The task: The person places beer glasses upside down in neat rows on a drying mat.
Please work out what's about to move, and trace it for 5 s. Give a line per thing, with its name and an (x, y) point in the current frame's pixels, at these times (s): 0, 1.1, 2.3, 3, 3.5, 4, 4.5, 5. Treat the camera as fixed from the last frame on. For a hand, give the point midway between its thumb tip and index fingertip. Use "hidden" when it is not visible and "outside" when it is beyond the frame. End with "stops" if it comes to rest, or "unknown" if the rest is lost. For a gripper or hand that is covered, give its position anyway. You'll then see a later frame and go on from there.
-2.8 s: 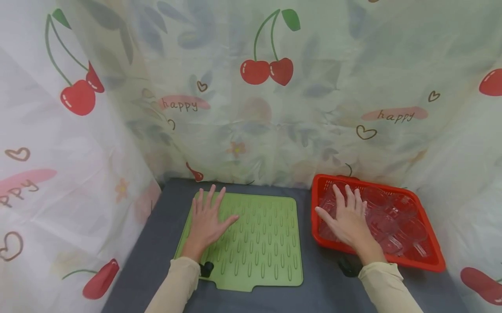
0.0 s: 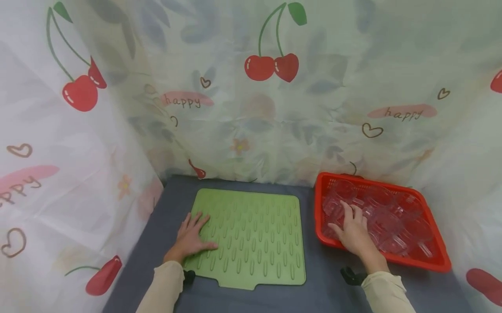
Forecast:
clear glass beer mug: (337, 226) (339, 222) (338, 204) (327, 196) (313, 194) (301, 192) (287, 194) (273, 199)
right hand: (332, 212) (335, 208) (340, 197) (335, 189) (323, 186) (315, 185) (302, 187) (289, 191)

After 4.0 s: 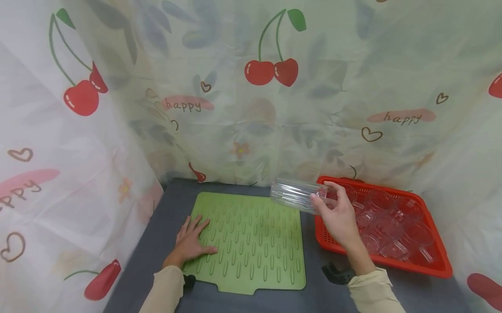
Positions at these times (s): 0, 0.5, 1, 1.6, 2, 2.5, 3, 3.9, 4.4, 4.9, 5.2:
clear glass beer mug: (300, 196) (287, 197) (273, 202) (262, 202) (255, 203) (246, 206) (239, 204) (231, 210) (229, 211) stops
right hand: (315, 189) (302, 191) (289, 194) (278, 194) (273, 195) (262, 197) (256, 197) (247, 200) stops

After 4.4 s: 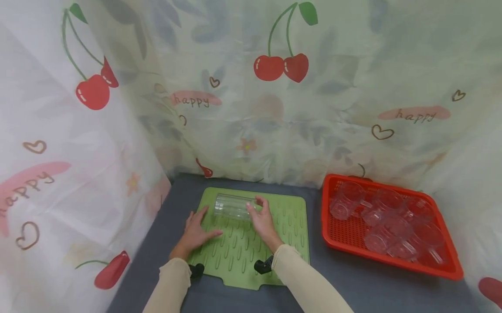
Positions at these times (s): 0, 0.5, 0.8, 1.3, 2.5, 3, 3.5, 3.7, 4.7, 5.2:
clear glass beer mug: (235, 207) (236, 207) (233, 207) (232, 208) (233, 205) (231, 201) (225, 195) (223, 193) (217, 189) (218, 192)
left hand: (216, 215) (219, 200) (224, 197) (226, 198) (232, 196) (229, 190) (227, 187) stops
right hand: (252, 198) (253, 197) (251, 197) (250, 199) (250, 200) (253, 202) (256, 201) (258, 202) (278, 197) (287, 195)

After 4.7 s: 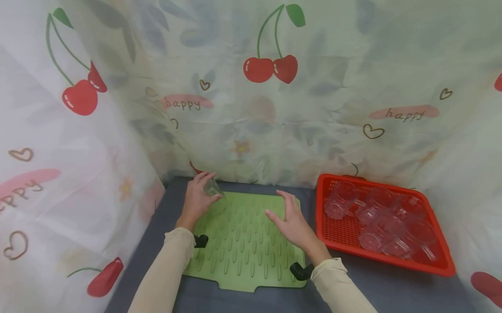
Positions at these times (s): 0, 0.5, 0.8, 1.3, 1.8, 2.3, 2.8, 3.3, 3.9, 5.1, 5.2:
left hand: (220, 184) (221, 186) (220, 187) (225, 188) (223, 187) (219, 192) (214, 201) (210, 211) (211, 224) (213, 231) unknown
right hand: (271, 198) (280, 196) (283, 195) (291, 192) (298, 193) (307, 194) (316, 191) (323, 186) (327, 183) (329, 188) (330, 188)

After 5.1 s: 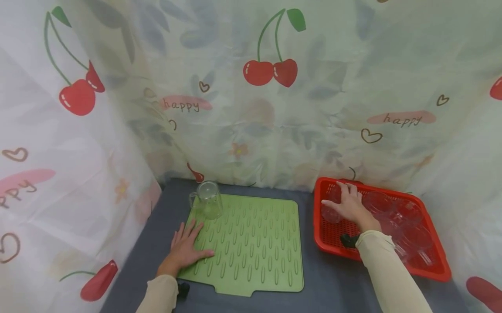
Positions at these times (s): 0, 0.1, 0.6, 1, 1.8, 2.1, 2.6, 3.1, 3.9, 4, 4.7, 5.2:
clear glass beer mug: (334, 205) (334, 205) (332, 206) (334, 208) (335, 204) (334, 200) (322, 196) (304, 190) (281, 195) (279, 196) (265, 202) (255, 207)
right hand: (327, 191) (328, 191) (330, 193) (330, 196) (335, 191) (338, 191) (336, 187) (325, 181) (308, 181) (307, 181) (291, 188) (282, 192)

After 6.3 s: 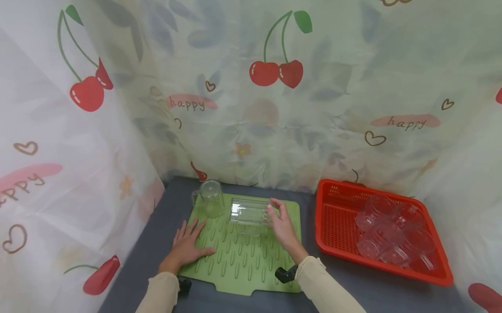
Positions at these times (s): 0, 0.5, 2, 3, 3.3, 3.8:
left hand: (212, 232) (212, 226) (244, 208) (250, 217) (250, 215) (248, 206)
right hand: (269, 200) (273, 202) (263, 206) (262, 210) (263, 209) (267, 205)

